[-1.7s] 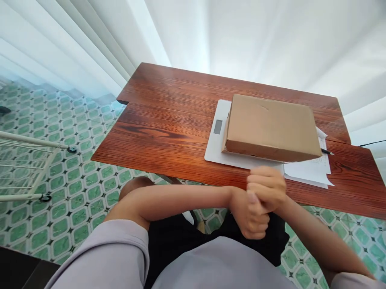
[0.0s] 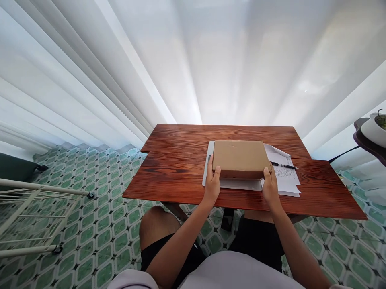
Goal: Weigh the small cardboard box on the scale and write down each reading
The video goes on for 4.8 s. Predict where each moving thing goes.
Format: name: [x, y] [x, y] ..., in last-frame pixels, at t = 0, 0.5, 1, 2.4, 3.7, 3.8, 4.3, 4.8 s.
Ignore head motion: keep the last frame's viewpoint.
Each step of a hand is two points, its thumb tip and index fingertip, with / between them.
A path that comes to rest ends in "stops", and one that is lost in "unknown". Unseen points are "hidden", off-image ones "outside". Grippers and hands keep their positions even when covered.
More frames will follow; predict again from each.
small brown cardboard box: [240, 159] [241, 157] [224, 152] [183, 163] [156, 170] stops
black pen: [283, 165] [283, 165] [283, 165] [283, 165] [279, 163] [279, 164] [293, 162] [320, 178]
left hand: [218, 165]/[211, 155] [218, 166]/[213, 155] [192, 166]/[187, 154] [146, 180]/[141, 172] [280, 206]/[291, 201] [287, 206]/[298, 202] [291, 205]/[299, 201] [291, 203]/[297, 191]

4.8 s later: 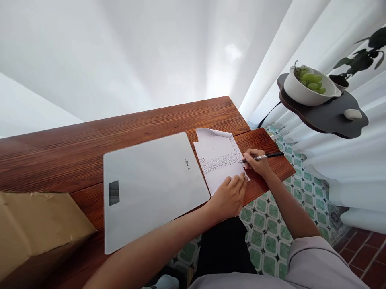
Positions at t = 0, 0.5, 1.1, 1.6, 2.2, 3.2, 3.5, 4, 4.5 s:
black pen: [263, 157] [261, 155] [260, 155] [261, 156] [260, 155] [233, 162] [231, 165] [227, 170] [227, 170]
left hand: [244, 197]/[247, 178] [242, 196]/[244, 180] [242, 196]/[244, 180] [242, 195]/[244, 180] [243, 196]/[244, 181] [245, 197]/[250, 197] [240, 206]/[248, 208] [124, 257]/[123, 262] outside
right hand: [243, 154]/[245, 161] [238, 154]/[244, 161] [239, 155]/[246, 162] [238, 155]/[245, 162] [239, 154]/[246, 162] [241, 153]/[237, 144] [240, 152]/[235, 147] [239, 153]/[237, 148] [216, 164]/[210, 156]

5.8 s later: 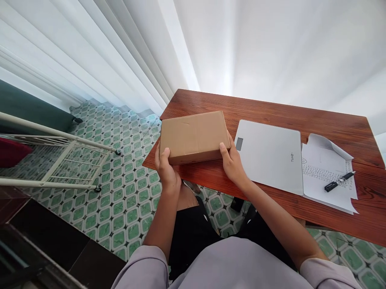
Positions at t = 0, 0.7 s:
small brown cardboard box: [194, 137] [272, 132]
left hand: [168, 149]/[164, 139] [237, 137]/[233, 124]
right hand: [220, 142]/[226, 126] [308, 153]/[312, 134]

